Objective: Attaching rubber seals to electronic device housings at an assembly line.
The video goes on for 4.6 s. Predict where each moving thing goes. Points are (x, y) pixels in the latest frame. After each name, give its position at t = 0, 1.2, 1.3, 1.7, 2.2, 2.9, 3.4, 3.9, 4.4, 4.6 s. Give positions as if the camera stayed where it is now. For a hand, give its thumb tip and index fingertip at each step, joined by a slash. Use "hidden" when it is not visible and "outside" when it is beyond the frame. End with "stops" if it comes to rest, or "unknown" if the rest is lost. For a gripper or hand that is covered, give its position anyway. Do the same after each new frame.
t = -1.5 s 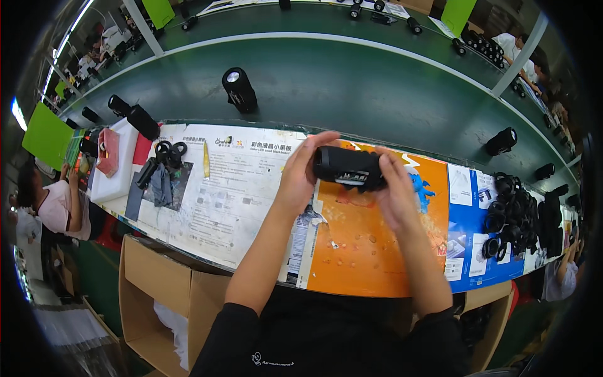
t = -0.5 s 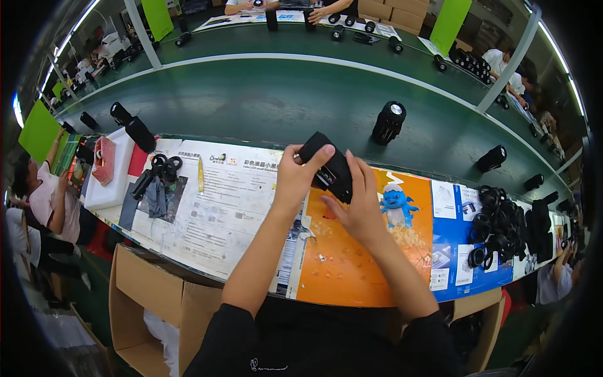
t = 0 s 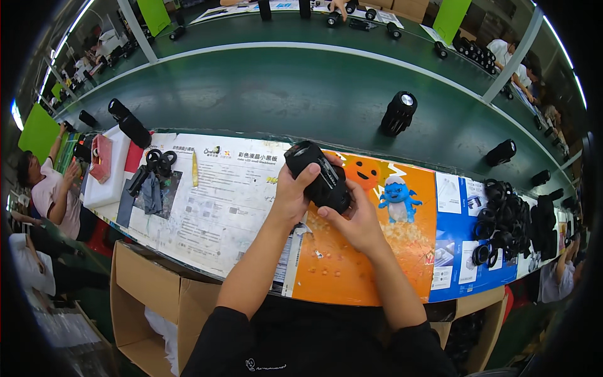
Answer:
black cylindrical speaker: (318, 176) (315, 184) (316, 184) (317, 184) (310, 185) (319, 187) (322, 184) (326, 186) (335, 190) (335, 191)
black rubber seal ring: hidden hidden hidden hidden hidden (479, 225) (410, 200) (385, 177) (338, 169) (339, 171)
left hand: (318, 163)/(323, 151) (312, 183)/(325, 158) (314, 184)/(326, 158) (316, 183)/(327, 160) (304, 176)/(310, 158) (326, 186)/(325, 158) (325, 180)/(328, 154) (331, 180)/(331, 157) (349, 189)/(340, 160) (351, 192)/(341, 161)
right hand: (320, 211)/(338, 180) (311, 222)/(338, 183) (312, 222)/(338, 183) unknown

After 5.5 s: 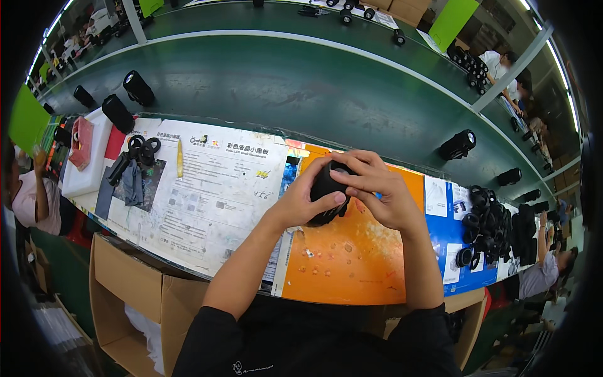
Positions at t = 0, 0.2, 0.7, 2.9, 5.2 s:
black cylindrical speaker: (328, 193) (324, 194) (323, 202) (390, 107) (390, 107)
left hand: (344, 198)/(335, 157) (341, 199)/(334, 159) (343, 206)/(341, 178) unknown
right hand: (351, 193)/(334, 173) (349, 199)/(331, 177) (298, 166)/(294, 169) (452, 340)/(457, 339) (470, 330)/(483, 321)

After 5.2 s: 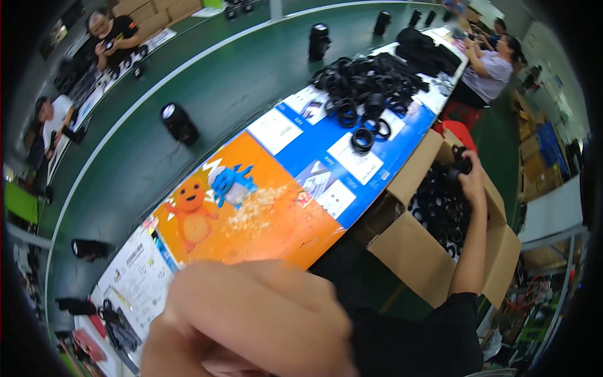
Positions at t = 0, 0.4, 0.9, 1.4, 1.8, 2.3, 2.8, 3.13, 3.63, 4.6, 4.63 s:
small bunch of black rubber rings: (460, 161) (333, 100) (308, 113) (286, 120) stops
handful of black rubber rings: hidden hidden hidden hidden (433, 223) (424, 226) (414, 221) (418, 203) (443, 201) (337, 121) (331, 122)
left hand: outside (270, 334)/(263, 309) (231, 171)/(228, 149) (317, 159)/(297, 118) (435, 203)/(432, 186) (433, 215)/(421, 198) (429, 199)/(419, 192) (430, 180)/(420, 178) (453, 193)/(447, 184) (330, 102)/(325, 96) (323, 101)/(319, 95)
right hand: (460, 174)/(464, 155) (347, 101)/(334, 86) (317, 122)/(297, 94) (436, 102)/(429, 92) (448, 222)/(461, 223) (439, 219)/(444, 221) (436, 202)/(430, 208) (440, 187)/(417, 192) (464, 198)/(443, 187) (359, 98)/(329, 101) (353, 97)/(324, 101)

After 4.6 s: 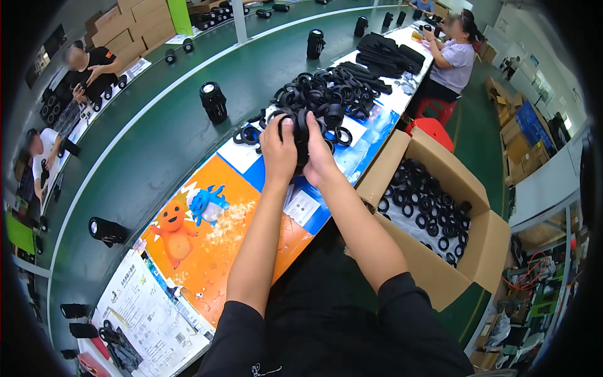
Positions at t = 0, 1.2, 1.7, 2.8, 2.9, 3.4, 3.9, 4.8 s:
handful of black rubber rings: (297, 138) (281, 147) (281, 147) (281, 147) (281, 147) (281, 147) (281, 147) hidden
handful of black rubber rings: hidden hidden hidden (413, 191) (407, 187) (406, 193) (429, 200) (221, 163)
left hand: (285, 120)/(283, 115) (329, 165)/(329, 142) (357, 170)/(367, 145) (413, 176)/(405, 174) (404, 174)/(398, 174) (409, 182)/(403, 179) (436, 201)/(435, 188) (218, 161)/(202, 154)
right hand: (311, 113)/(287, 119) (308, 100)/(306, 102) (444, 196)/(461, 197) (415, 168)/(431, 179) (409, 168)/(421, 176) (411, 186)/(412, 188) (440, 196)/(433, 193) (218, 151)/(218, 142)

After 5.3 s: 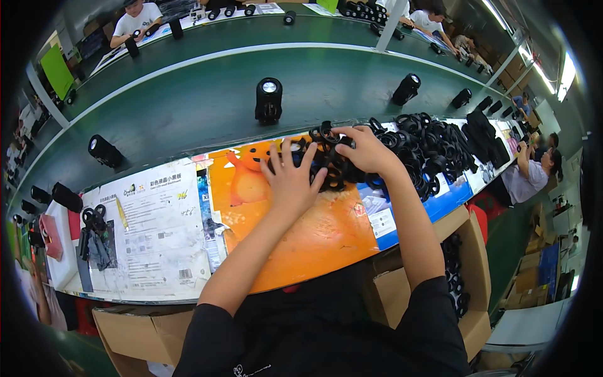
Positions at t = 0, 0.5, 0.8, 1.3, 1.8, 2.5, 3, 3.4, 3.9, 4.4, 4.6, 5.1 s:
black cylindrical speaker: (269, 101) (269, 101) (282, 95) (231, 161) (214, 173) (207, 172) (194, 177) (196, 177) (197, 179) (202, 176) (202, 178) (213, 181)
handful of black rubber rings: (325, 160) (300, 171) stops
black rubber seal ring: hidden hidden hidden hidden (280, 140) (280, 140) (280, 140) (280, 140) (280, 140) (280, 140) (280, 140) (268, 141)
left hand: (322, 171)/(310, 145) (276, 115)/(254, 94) (282, 107)/(271, 86) (225, 149)/(218, 152) (202, 164)/(207, 163) (206, 169)/(218, 155) (188, 184)/(203, 156) (198, 188)/(212, 161) (197, 192)/(215, 163) (197, 182)/(211, 161) (201, 177)/(210, 162) (219, 172)/(218, 156)
right hand: (337, 149)/(334, 130) (321, 120)/(319, 115) (297, 144)/(295, 133) (296, 140)/(289, 132) (229, 207)/(240, 163) (230, 208)/(233, 187) (227, 221)/(231, 180) (225, 223)/(229, 186) (226, 224)/(229, 185) (221, 217)/(226, 188) (250, 172)/(254, 164) (268, 134)/(277, 129)

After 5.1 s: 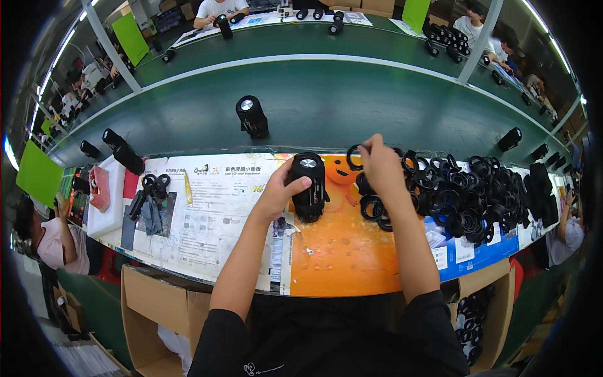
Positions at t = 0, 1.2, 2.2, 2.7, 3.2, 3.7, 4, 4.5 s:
black cylindrical speaker: (307, 187) (287, 184) (296, 189) (296, 191) (310, 193) stops
black rubber seal ring: (358, 157) (330, 174) (330, 174) (332, 176) (308, 160) (303, 172) (308, 175) (310, 175)
left hand: (309, 177)/(308, 160) (274, 178)/(287, 152) (299, 183)/(301, 165) (305, 185)/(304, 166) (323, 194)/(315, 166) (326, 198)/(318, 165) stops
right hand: (360, 151)/(369, 148) (295, 218)/(311, 182) (297, 220)/(311, 198) (339, 185)/(341, 177) (323, 155)/(323, 155) (324, 180)/(323, 174) (330, 187)/(297, 173) (339, 191)/(302, 177)

